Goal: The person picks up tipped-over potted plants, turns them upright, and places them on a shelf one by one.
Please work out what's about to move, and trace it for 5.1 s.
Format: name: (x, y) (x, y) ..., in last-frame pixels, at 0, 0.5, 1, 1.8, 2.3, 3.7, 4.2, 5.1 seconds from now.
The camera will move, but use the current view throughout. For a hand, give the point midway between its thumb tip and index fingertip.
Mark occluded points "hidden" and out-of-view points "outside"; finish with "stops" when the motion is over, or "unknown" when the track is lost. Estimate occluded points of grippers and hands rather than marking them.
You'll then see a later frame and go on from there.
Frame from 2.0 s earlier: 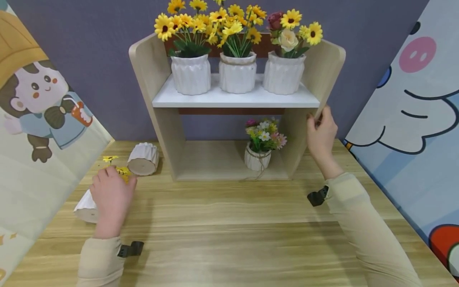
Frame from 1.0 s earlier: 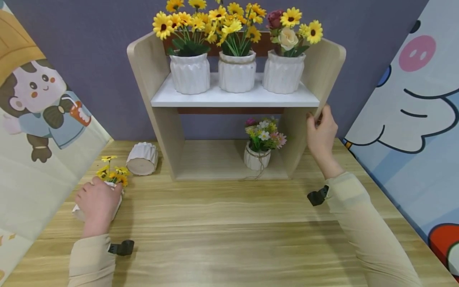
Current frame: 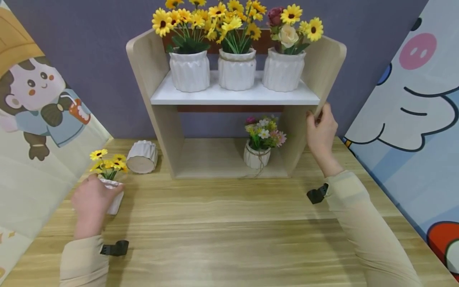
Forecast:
white pot with small yellow sunflowers: (107, 188) (120, 182) (131, 181) (132, 180) (133, 180) (127, 174) (145, 178) (193, 174)
left hand: (109, 189) (119, 176) (128, 180) (127, 202) (127, 194) (120, 173) (138, 176) (191, 171)

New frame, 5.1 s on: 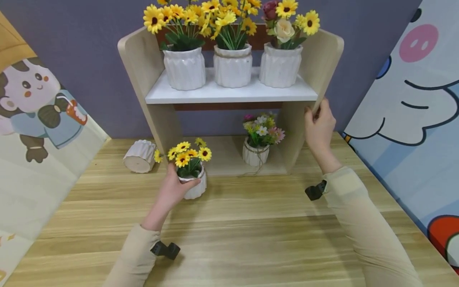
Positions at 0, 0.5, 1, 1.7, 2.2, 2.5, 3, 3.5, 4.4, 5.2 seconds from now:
white pot with small yellow sunflowers: (191, 174) (210, 164) (218, 158) (231, 151) (239, 147) (241, 146) (235, 146) stops
twine-tied white pot with multicolored flowers: (257, 146) (257, 146) (257, 146) (257, 146) (264, 144) stops
left hand: (188, 170) (209, 160) (217, 154) (229, 146) (238, 143) (240, 142) (234, 143) (220, 152) (181, 167) (143, 152)

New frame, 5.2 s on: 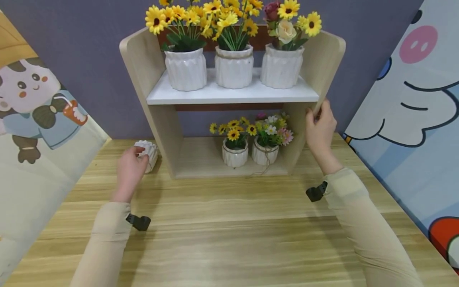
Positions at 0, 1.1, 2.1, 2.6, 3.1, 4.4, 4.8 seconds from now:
white ribbed pot with red succulent: (145, 155) (146, 153) (133, 169) (131, 175) (133, 177) (154, 191) (183, 191)
left hand: (144, 153) (153, 149) (130, 166) (127, 176) (127, 174) (153, 182) (184, 182)

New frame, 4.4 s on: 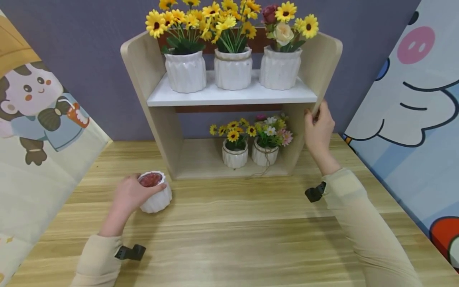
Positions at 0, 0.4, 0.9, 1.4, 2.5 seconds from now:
white ribbed pot with red succulent: (155, 192) (183, 192) (200, 175) (205, 161) (204, 152)
left hand: (153, 183) (185, 183) (202, 167) (207, 153) (204, 143)

